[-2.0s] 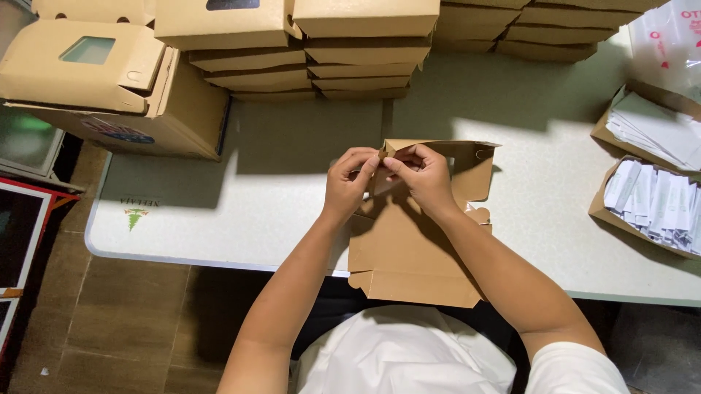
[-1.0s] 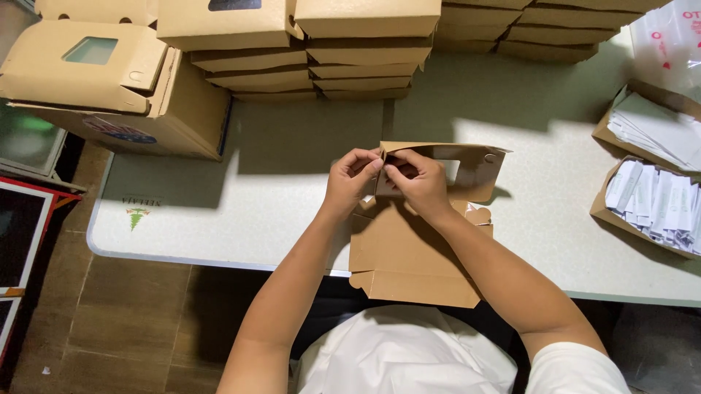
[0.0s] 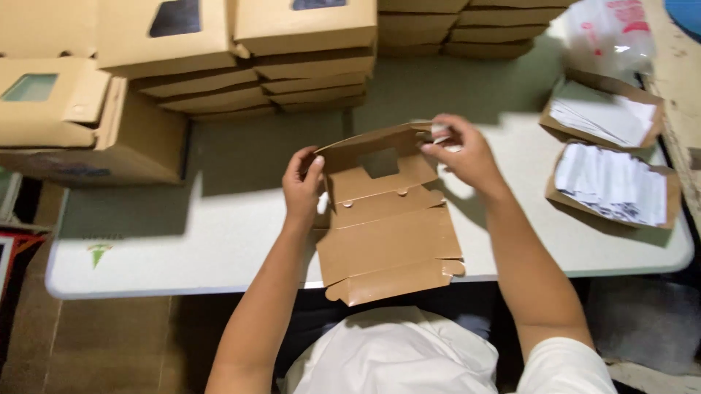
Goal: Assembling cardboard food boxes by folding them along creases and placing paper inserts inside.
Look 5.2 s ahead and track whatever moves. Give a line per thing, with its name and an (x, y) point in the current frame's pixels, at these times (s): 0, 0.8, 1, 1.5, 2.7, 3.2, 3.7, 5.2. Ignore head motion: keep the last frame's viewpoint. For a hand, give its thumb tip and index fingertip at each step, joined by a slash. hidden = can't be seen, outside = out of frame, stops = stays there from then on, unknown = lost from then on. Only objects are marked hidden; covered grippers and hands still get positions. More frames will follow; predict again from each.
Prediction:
brown cardboard food box with window: (383, 213) (410, 204) (412, 207) (413, 208) (415, 206) (415, 204) (413, 205) (408, 183)
left hand: (321, 161)/(316, 150) (453, 109)/(446, 133) (438, 119)/(437, 129) (433, 134)/(431, 135) (433, 130)/(430, 130) (427, 133)/(426, 129) (431, 134)/(422, 133) (362, 168)/(364, 165)
right hand: (425, 147)/(437, 123) (440, 139)/(443, 137) (446, 138)/(446, 134) (443, 136)/(446, 127) (444, 131)/(442, 127) (440, 133)/(441, 126) (429, 143)/(429, 133) (448, 138)/(455, 119)

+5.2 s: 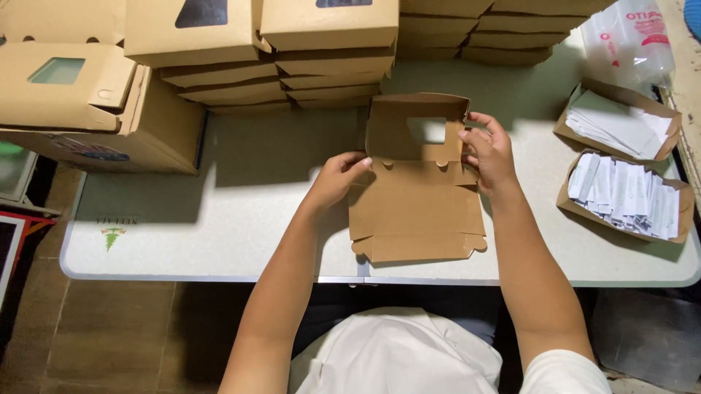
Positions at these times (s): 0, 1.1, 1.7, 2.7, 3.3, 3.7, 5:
brown cardboard food box with window: (418, 178) (395, 201) (402, 197) (411, 188) (444, 192) (443, 193) (440, 178)
left hand: (373, 161)/(375, 158) (394, 206)/(388, 148) (387, 187)/(374, 159) (398, 185)/(413, 177) (416, 187)/(419, 192) (415, 187)/(423, 194) (431, 223)/(425, 214)
right hand: (460, 135)/(468, 118) (377, 244)/(379, 211) (406, 214)/(397, 211) (433, 199)/(428, 197) (446, 188)/(440, 181) (443, 188)/(438, 181) (446, 175)/(446, 159)

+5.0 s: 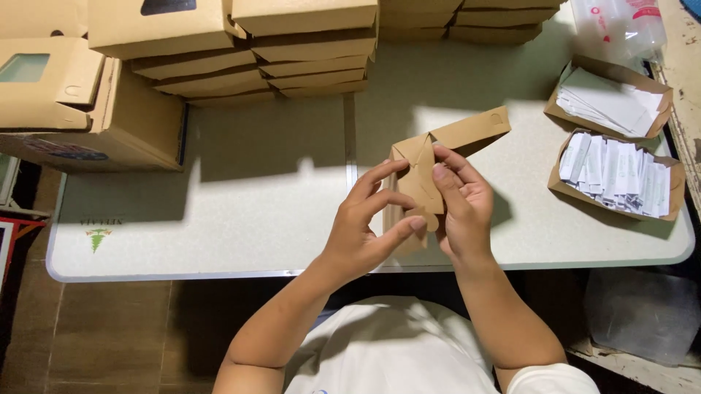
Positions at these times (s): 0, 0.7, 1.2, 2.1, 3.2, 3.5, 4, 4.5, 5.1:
brown cardboard food box with window: (427, 170) (419, 176) (422, 183) (427, 184) (399, 199) (400, 194) (395, 181) stops
left hand: (419, 216)/(413, 208) (376, 203)/(364, 213) (382, 200)/(365, 204) (395, 222)/(386, 182) (357, 155)/(355, 143) (386, 187)/(383, 159) (392, 173)/(386, 172) (382, 171)/(376, 172) (380, 165)/(373, 153)
right hand: (434, 166)/(433, 149) (399, 192)/(404, 198) (400, 194)/(397, 189) (400, 188)/(390, 176) (386, 240)/(379, 212) (393, 194)/(389, 164) (396, 181)/(395, 171) (403, 179)/(406, 177) (393, 188)/(402, 163)

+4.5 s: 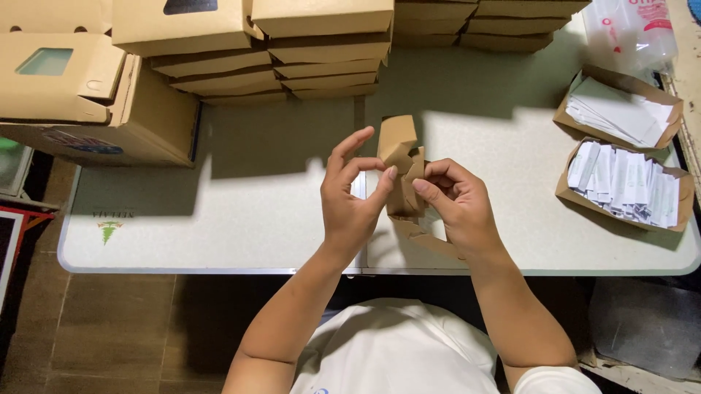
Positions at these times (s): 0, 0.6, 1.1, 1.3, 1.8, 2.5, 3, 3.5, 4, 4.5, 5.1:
brown cardboard food box with window: (407, 184) (405, 184) (422, 165) (422, 160) (421, 164) (428, 189) (428, 160) (394, 169) (387, 157) (384, 156) (379, 154)
left hand: (395, 169)/(388, 171) (392, 164)/(386, 152) (409, 192)/(404, 190) (399, 183)/(394, 183) (390, 173)/(383, 171) (388, 181)/(378, 172) (322, 152)/(343, 147) (356, 143)/(362, 147) (343, 152)/(351, 153) (352, 148)/(350, 162) (343, 148)/(342, 160)
right hand: (414, 178)/(417, 178) (404, 187)/(414, 163) (428, 158)/(439, 145) (404, 176)/(411, 174) (404, 174)/(404, 175) (399, 180)/(408, 173) (420, 219)/(417, 214) (429, 211)/(427, 215) (429, 186)/(425, 180) (472, 162)/(466, 148) (631, 109)/(676, 116)

